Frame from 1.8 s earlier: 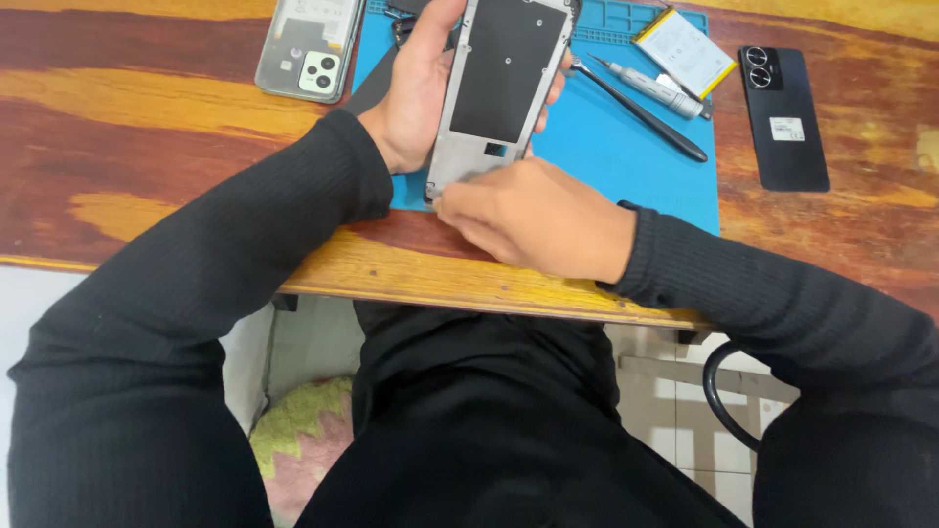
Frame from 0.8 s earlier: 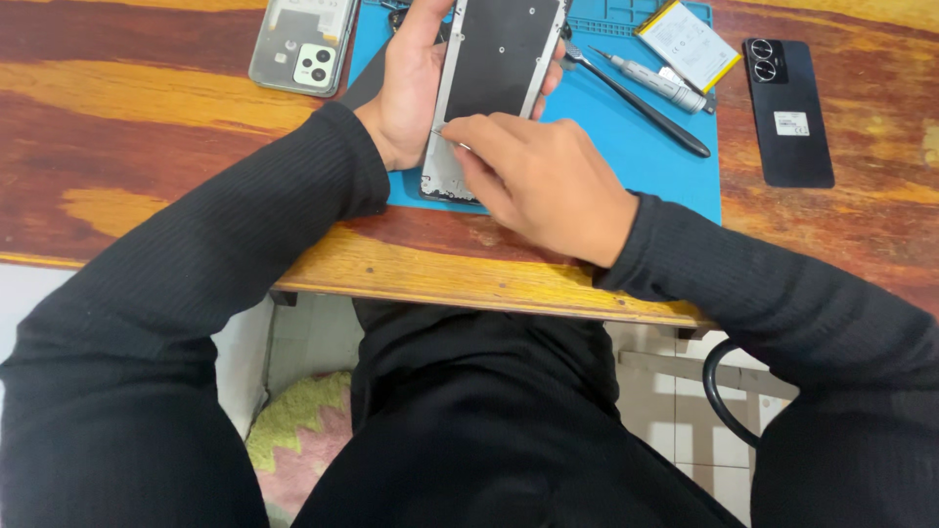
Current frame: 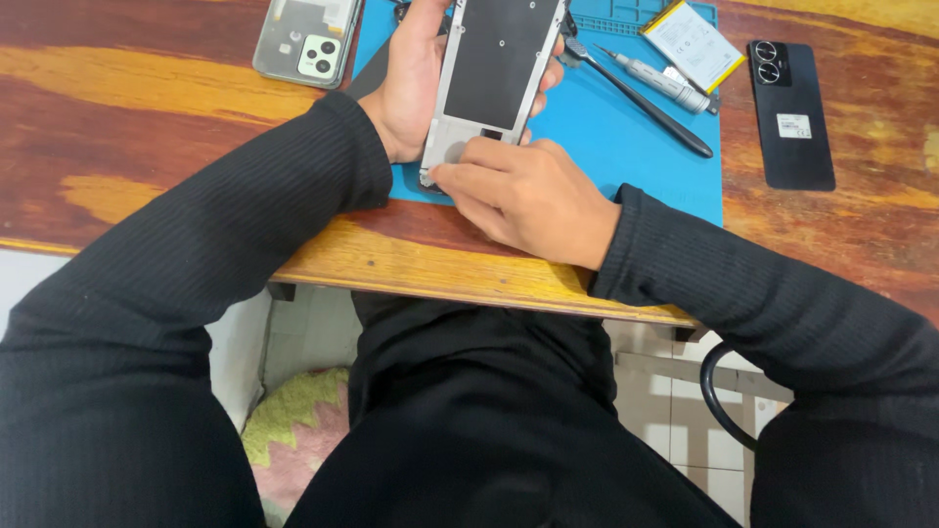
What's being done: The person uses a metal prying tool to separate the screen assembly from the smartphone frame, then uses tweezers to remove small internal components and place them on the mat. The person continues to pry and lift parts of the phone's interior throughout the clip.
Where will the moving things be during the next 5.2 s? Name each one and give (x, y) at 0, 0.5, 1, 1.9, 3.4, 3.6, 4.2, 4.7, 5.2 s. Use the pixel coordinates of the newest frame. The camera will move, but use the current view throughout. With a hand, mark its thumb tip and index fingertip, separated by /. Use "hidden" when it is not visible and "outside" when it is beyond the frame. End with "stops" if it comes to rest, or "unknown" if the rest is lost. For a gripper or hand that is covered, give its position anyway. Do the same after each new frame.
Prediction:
silver and black phone chassis: (491, 81) (493, 86) (505, 85) (499, 88) (513, 90) (513, 91) (512, 92) (523, 100) (524, 100)
thin metal prying tool: hidden hidden (583, 117) (593, 115) (610, 2) outside outside outside outside
left hand: outside/(549, 57) outside/(558, 52) outside/(558, 57) outside/(558, 53) outside outside outside outside outside/(567, 53)
right hand: (453, 196)/(438, 177) (454, 211)/(431, 185) (473, 235)/(448, 190) (476, 234)/(475, 193) (632, 28)/outside (629, 33)/outside (624, 34)/outside (634, 20)/outside (628, 28)/outside

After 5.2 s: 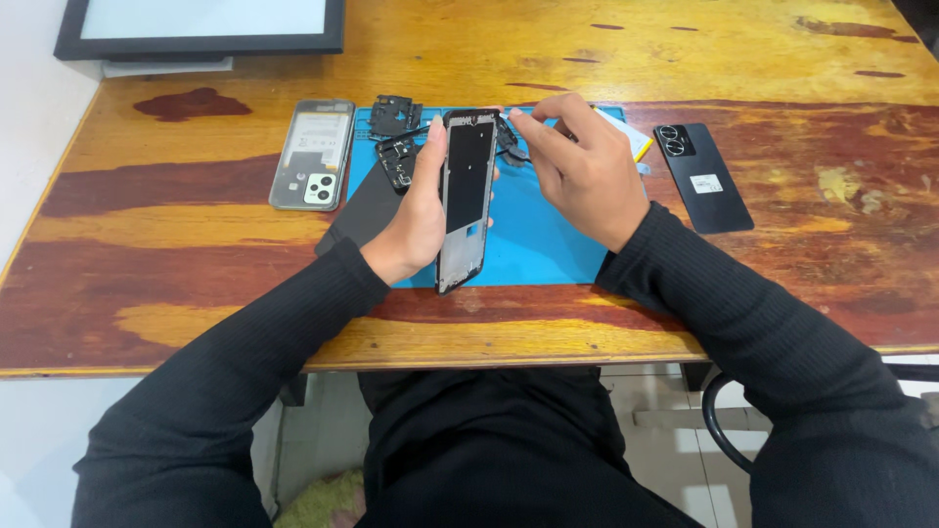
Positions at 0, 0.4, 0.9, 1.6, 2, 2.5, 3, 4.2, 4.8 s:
thin metal prying tool: (522, 114) (531, 127) (543, 142) (526, 182) (518, 191) (514, 175) (509, 158) hidden hidden
left hand: (430, 126)/(494, 161) (451, 154)/(456, 105) (443, 149)/(453, 118) (431, 135)/(440, 114) (437, 144)/(439, 110) (457, 165)/(503, 127) (424, 121)/(489, 127) (437, 129)/(498, 137) (431, 134)/(486, 137)
right hand: (532, 139)/(514, 115) (530, 143)/(515, 116) (530, 155)/(505, 124) (509, 184)/(489, 165) (514, 203)/(486, 179) (506, 245)/(501, 240) (517, 179)/(506, 168) (519, 182)/(497, 162) (510, 220)/(490, 204)

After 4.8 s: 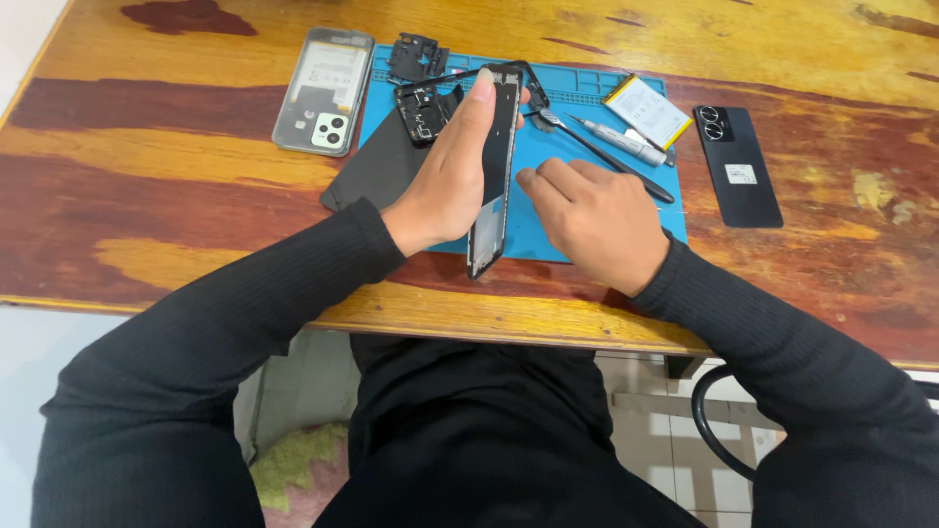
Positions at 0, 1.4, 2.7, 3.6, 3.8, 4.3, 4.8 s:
silver and black phone chassis: (496, 170) (488, 166) (499, 226) stops
thin metal prying tool: hidden (499, 258) (594, 165) (579, 179) (577, 178) (573, 177) (579, 197)
left hand: (475, 89)/(529, 101) (464, 82)/(518, 108) (497, 110)/(562, 187) (502, 130)/(554, 194) (504, 131)/(553, 201) (502, 132)/(548, 198) (496, 138)/(549, 206)
right hand: (544, 197)/(524, 177) (532, 274)/(522, 257) (563, 156)/(565, 133) (549, 165)/(556, 156) (548, 163)/(557, 158) (548, 163)/(554, 152) (544, 166)/(551, 148)

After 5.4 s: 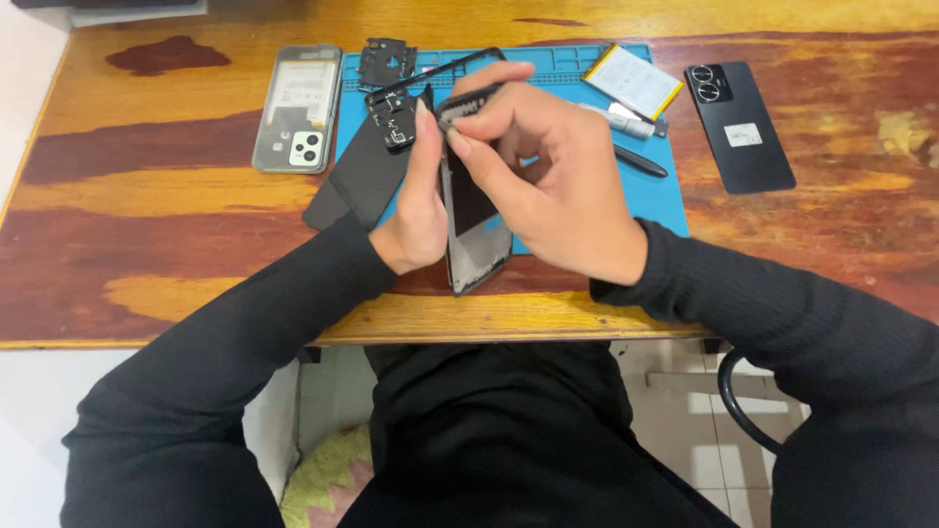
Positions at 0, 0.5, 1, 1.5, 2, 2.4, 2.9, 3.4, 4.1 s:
silver and black phone chassis: (475, 198) (450, 184) (445, 168) (445, 161) (446, 150) (421, 133) (475, 126) (442, 137) (441, 150)
thin metal prying tool: (516, 158) (483, 152) (466, 178) (475, 206) (472, 192) (572, 111) (566, 138) (562, 157) (567, 137)
black cleaning brush: (624, 153) (624, 153) (624, 153) (624, 153) (624, 153) (624, 153) (624, 153) (624, 153) (596, 152)
left hand: (416, 107)/(516, 88) (386, 96)/(487, 77) (369, 95)/(477, 79) (367, 86)/(473, 76) (384, 55)/(487, 57) (334, 21)/(464, 20) (500, 164)/(507, 50) (486, 171)/(504, 111) (466, 184)/(472, 130)
right hand: (465, 146)/(475, 147) (437, 146)/(446, 145) (431, 181)/(435, 173) (434, 212)/(432, 201) (433, 195)/(434, 181) (531, 85)/(537, 82) (541, 174)/(533, 164) (566, 166)/(560, 152) (592, 167)/(587, 162)

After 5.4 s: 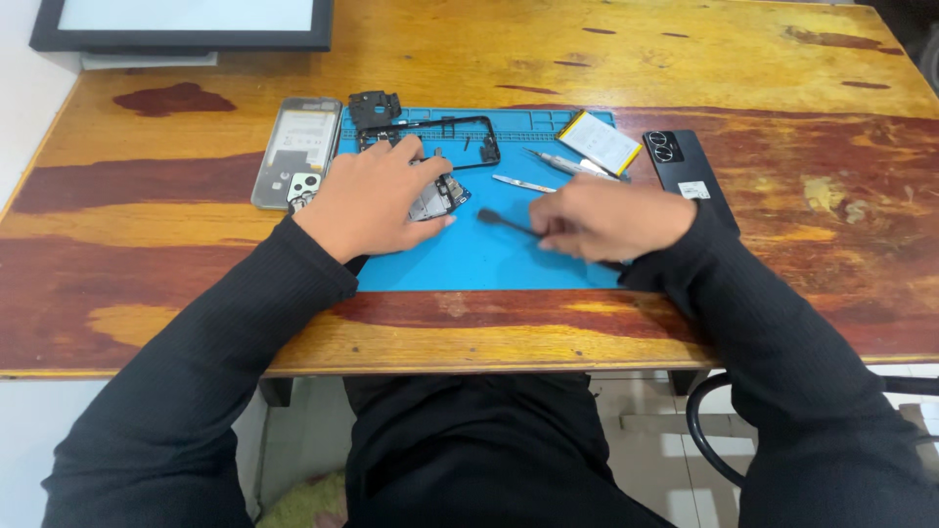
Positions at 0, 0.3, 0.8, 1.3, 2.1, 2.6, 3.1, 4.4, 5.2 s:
silver and black phone chassis: (418, 197) (420, 197) (414, 180) (415, 170) (419, 179) (415, 188) (416, 190) (432, 183) (391, 179)
black cleaning brush: (537, 233) (542, 219) (530, 230) (502, 274) (547, 190) (559, 249) (575, 206) (612, 202) (540, 187)
left hand: (447, 220)/(443, 167) (446, 219)/(446, 166) (439, 203)/(431, 144) (442, 198)/(430, 138) (446, 208)/(436, 150) (448, 214)/(442, 157) (446, 217)/(442, 162) (472, 231)/(440, 125) (329, 70)/(428, 106)
right hand: (543, 252)/(549, 244) (542, 229)/(548, 223) (532, 245)/(537, 240) (525, 274)/(520, 275) (556, 191)/(551, 191) (561, 251)/(562, 258) (560, 212)/(565, 217) (602, 202)/(607, 210) (537, 196)/(539, 183)

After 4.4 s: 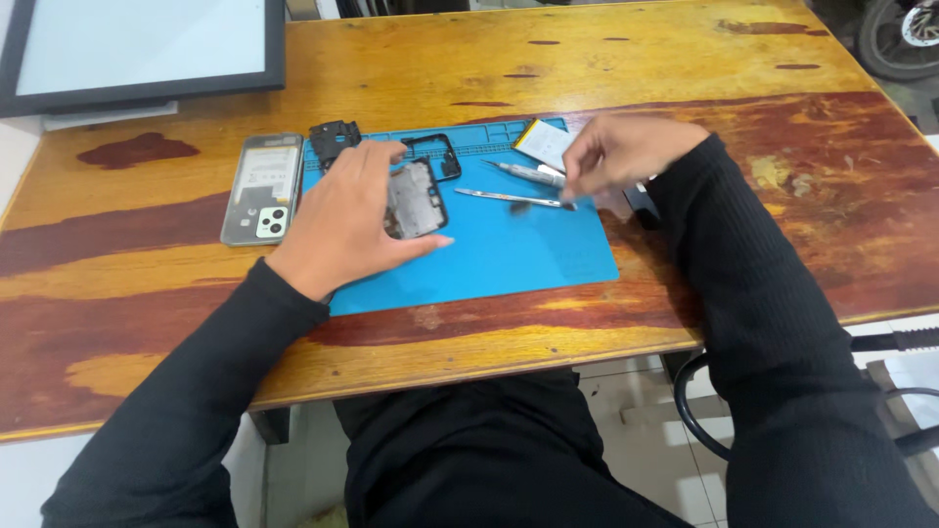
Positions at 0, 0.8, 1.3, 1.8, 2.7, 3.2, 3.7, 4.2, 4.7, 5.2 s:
silver and black phone chassis: (402, 201) (360, 202) (371, 206) (380, 210) (445, 271) stops
thin metal prying tool: (514, 198) (514, 198) (514, 198) (514, 198) (514, 198) (514, 198) (500, 199) (481, 179) (492, 194) (502, 194)
black cleaning brush: (569, 197) (498, 191) (499, 206) (500, 207) (523, 215) (523, 215) (523, 215) (523, 215) (523, 215) (527, 177)
phone circuit board: (421, 214) (421, 214) (421, 214) (421, 214) (421, 214) (421, 214) (421, 214) (416, 208) (406, 176) (426, 184)
left hand: (443, 241)/(399, 145) (283, 106)/(384, 128) (298, 104)/(417, 131) (424, 194)/(385, 131) (439, 227)/(428, 192) (419, 242)/(402, 203) (418, 240)/(408, 181) (423, 230)/(433, 180) (419, 188)/(418, 167) (431, 204)/(432, 170)
right hand: (568, 199)/(574, 205) (506, 201)/(506, 188) (500, 205)/(502, 196) (499, 198)/(504, 185) (533, 159)/(542, 151) (525, 167)/(535, 157) (511, 206)/(514, 199) (498, 188)/(501, 179) (513, 208)/(506, 201) (508, 185)/(508, 168)

